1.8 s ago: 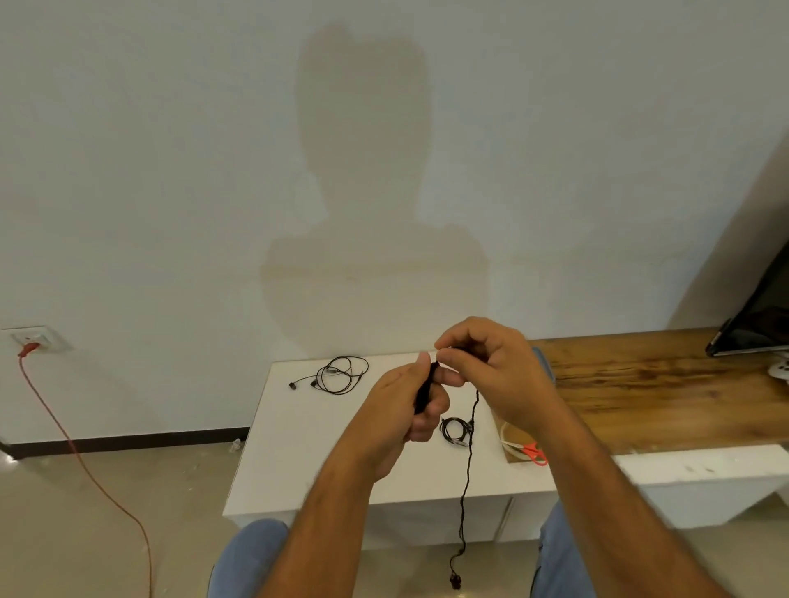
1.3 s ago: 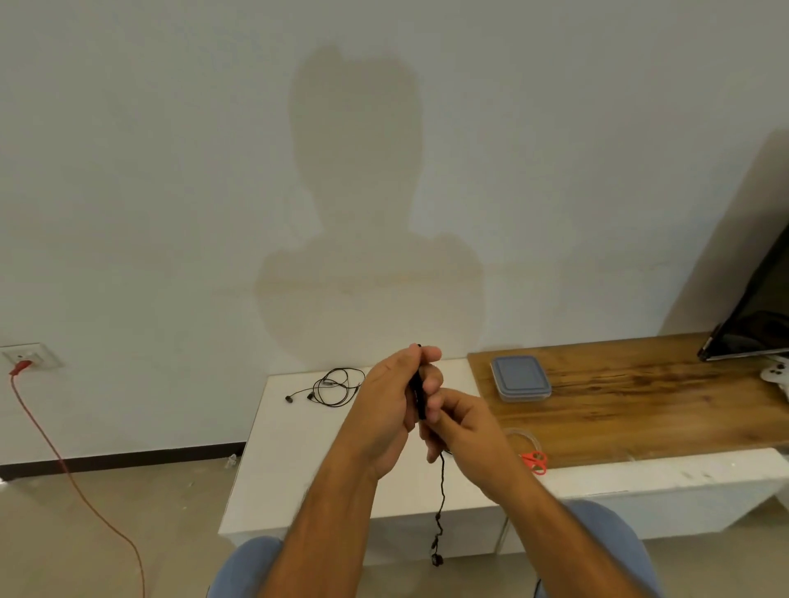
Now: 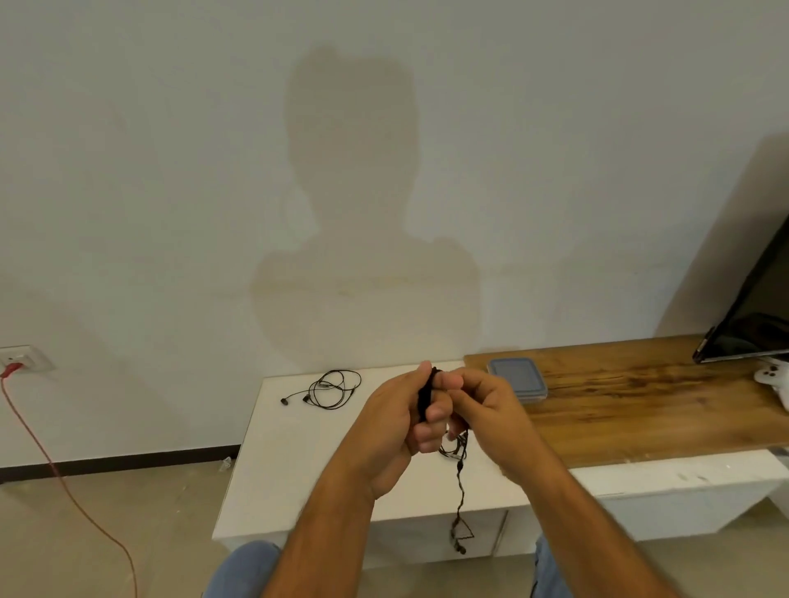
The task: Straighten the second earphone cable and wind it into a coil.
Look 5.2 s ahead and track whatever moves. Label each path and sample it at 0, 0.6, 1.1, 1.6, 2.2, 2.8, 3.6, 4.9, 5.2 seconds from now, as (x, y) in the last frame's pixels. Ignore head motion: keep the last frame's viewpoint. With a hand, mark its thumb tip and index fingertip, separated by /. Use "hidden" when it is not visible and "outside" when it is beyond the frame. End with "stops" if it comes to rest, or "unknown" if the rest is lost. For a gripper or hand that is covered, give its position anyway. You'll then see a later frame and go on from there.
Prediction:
black wired earphones: (425, 397) (414, 422) (424, 469) (416, 479) (411, 439) (390, 405) (422, 466) (413, 425) (394, 509)
left hand: (429, 363)/(457, 390) (409, 375)/(438, 377) (426, 430)/(449, 463) (428, 432)/(445, 478) (400, 398)/(437, 400) (394, 405)/(408, 390) (433, 420)/(447, 472) (422, 429)/(434, 445) (412, 465)/(428, 489)
right hand: (441, 380)/(427, 389) (416, 460)/(411, 473) (432, 458)/(425, 461) (431, 441)/(428, 431) (419, 451)/(409, 473) (421, 493)/(413, 496) (442, 436)/(437, 427) (417, 471)/(406, 467) (412, 508)/(409, 511)

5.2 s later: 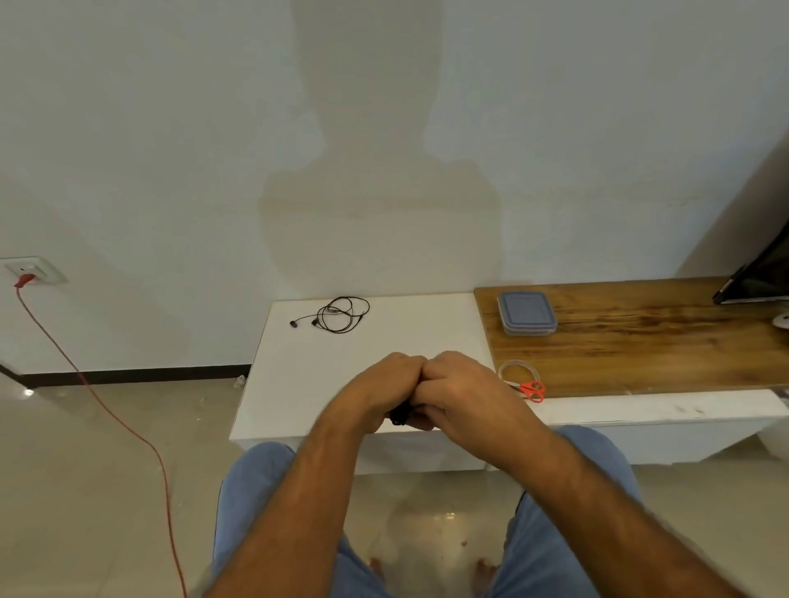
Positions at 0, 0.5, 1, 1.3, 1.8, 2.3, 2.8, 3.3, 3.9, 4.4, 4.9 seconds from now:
black wired earphones: (401, 413) (421, 423) (418, 424) (415, 425) (421, 419) (410, 386) (388, 378) stops
left hand: (420, 375)/(436, 397) (426, 341)/(431, 408) (434, 351)/(434, 411) (431, 354)/(417, 406) (429, 351)/(425, 405) (404, 372)/(407, 376) (380, 370)/(384, 373) (376, 366)/(377, 371) (378, 363)/(377, 368) (376, 361)/(374, 365) (368, 358)/(369, 360)
right hand: (419, 413)/(415, 416) (425, 382)/(421, 373) (430, 391)/(424, 382) (430, 395)/(427, 390) (433, 392)/(429, 391) (420, 371)/(420, 368) (397, 374)/(396, 372) (392, 369)/(393, 368) (406, 369)/(401, 360) (407, 372)/(402, 362) (416, 371)/(410, 364)

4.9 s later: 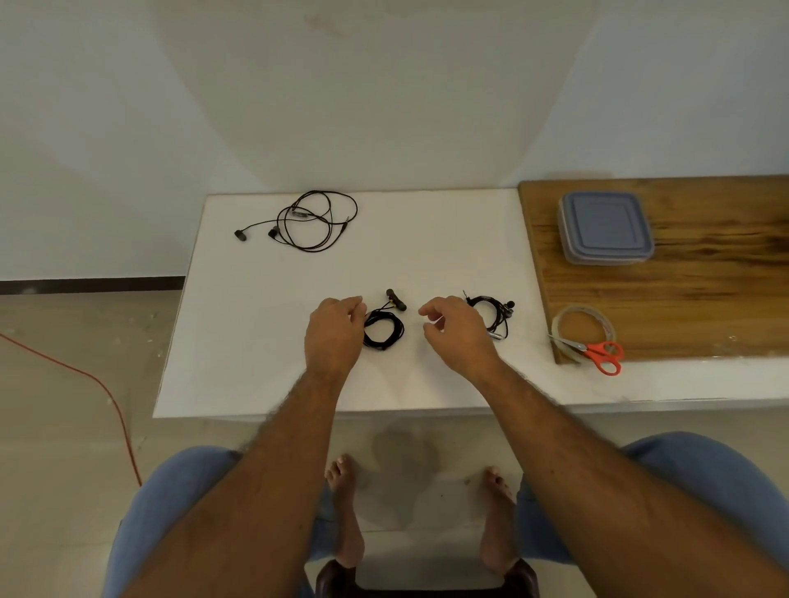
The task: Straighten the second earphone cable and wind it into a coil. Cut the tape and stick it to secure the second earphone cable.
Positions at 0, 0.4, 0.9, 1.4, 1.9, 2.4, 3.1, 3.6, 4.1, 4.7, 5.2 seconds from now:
orange-handled scissors: (597, 354) (597, 354) (584, 351) (577, 349) (592, 341) (578, 340) (576, 324) (553, 411) (545, 388) (541, 375) (550, 372)
left hand: (356, 302)/(358, 302) (392, 300)/(394, 293) (539, 358)/(529, 331) (549, 352)/(550, 331) (550, 344)/(556, 347) (544, 340)/(553, 343) (526, 351)/(530, 352) (531, 352)/(534, 357) (531, 353)/(535, 360) (527, 352)/(530, 358) (537, 342)/(539, 347)
right hand: (430, 323)/(421, 311) (538, 323)/(526, 321) (598, 361)/(598, 353) (604, 355)/(593, 343) (607, 345)/(603, 332) (589, 345)/(591, 342) (587, 334)/(592, 324) (563, 407)/(547, 419) (555, 384)/(537, 394) (547, 380)/(537, 383) (558, 379)/(553, 380)

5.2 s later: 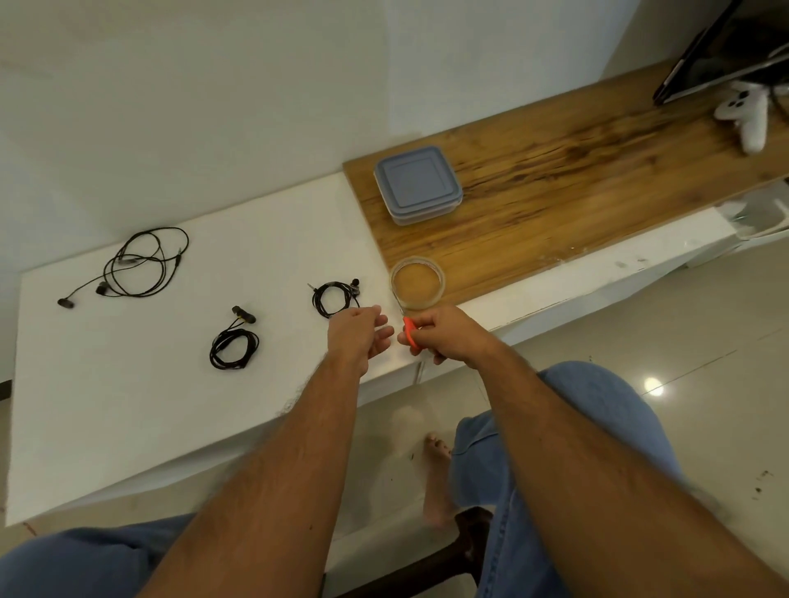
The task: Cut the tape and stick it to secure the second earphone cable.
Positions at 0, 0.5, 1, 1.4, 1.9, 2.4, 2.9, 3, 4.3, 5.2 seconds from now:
black wired earphones: (234, 345) (234, 345) (234, 345) (234, 345) (234, 345) (234, 345) (234, 345) (234, 345) (245, 350) (255, 337)
orange-handled scissors: (409, 330) (422, 315) (427, 297) (424, 296) (427, 296) (439, 295) stops
left hand: (377, 308)/(380, 311) (386, 293)/(390, 296) (384, 292)/(391, 293) (378, 295)/(385, 294) (366, 295)/(374, 296) (348, 298)/(355, 304) (281, 332)/(287, 335) (268, 338)/(273, 342) (224, 347)/(226, 342) (238, 304)/(248, 309)
right hand: (400, 335)/(401, 337) (418, 329)/(427, 325) (436, 298)/(434, 288) (432, 288)/(430, 282) (430, 290)/(434, 282) (359, 291)/(363, 300) (301, 315)/(303, 322) (284, 318)/(286, 329) (254, 319)/(255, 326) (250, 269)/(250, 282)

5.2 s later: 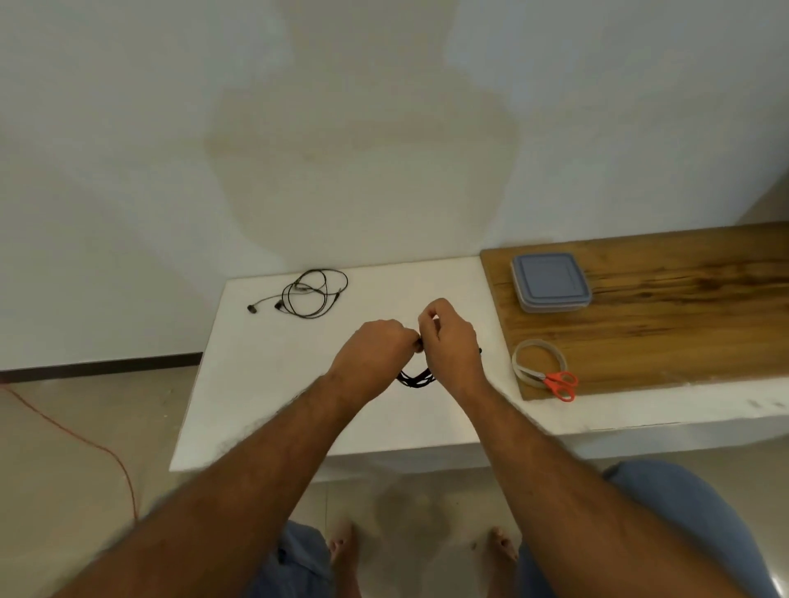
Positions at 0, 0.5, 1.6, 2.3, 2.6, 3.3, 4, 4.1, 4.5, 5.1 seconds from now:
black wired earphones: (417, 369) (468, 324) (480, 197) (524, 81) (539, 99) (535, 88) (504, 123) (506, 132) (490, 143) (522, 136)
left hand: (409, 338)/(411, 345) (468, 267)/(466, 313) (457, 35)/(487, 147) outside/(514, 51) outside/(524, 47) outside/(560, 91) outside/(506, 54) outside/(504, 71) (495, 8)/(524, 62) outside/(568, 13)
right hand: (427, 314)/(423, 324) (483, 216)/(478, 229) outside outside outside outside outside/(580, 61) outside/(592, 61) (577, 2)/(569, 50) (558, 7)/(576, 9)

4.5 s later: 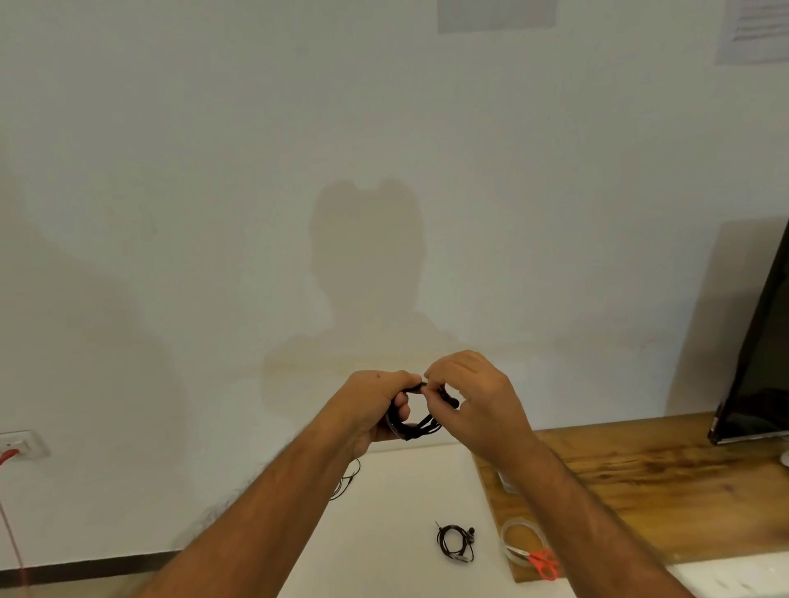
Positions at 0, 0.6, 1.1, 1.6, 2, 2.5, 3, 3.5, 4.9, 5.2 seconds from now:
black wired earphones: (415, 413) (421, 413) (417, 422) (426, 417) (426, 409) (437, 418) (437, 416) (425, 415) (428, 433) (427, 444)
left hand: (417, 376)/(427, 387) (418, 373)/(432, 383) (420, 392)/(429, 393) (432, 386)/(437, 393) (436, 387)/(421, 387) (442, 392)/(437, 385) (441, 389)/(441, 390) (420, 386)/(425, 393) (429, 401)/(430, 408) (424, 412)/(427, 424)
right hand: (432, 382)/(434, 389) (430, 380)/(434, 381) (429, 389)/(433, 391) (439, 378)/(439, 395) (434, 385)/(439, 398) (432, 399)/(430, 414) (433, 358)/(431, 386) (436, 389)/(427, 386) (437, 401)/(440, 398) (430, 407)/(420, 410)

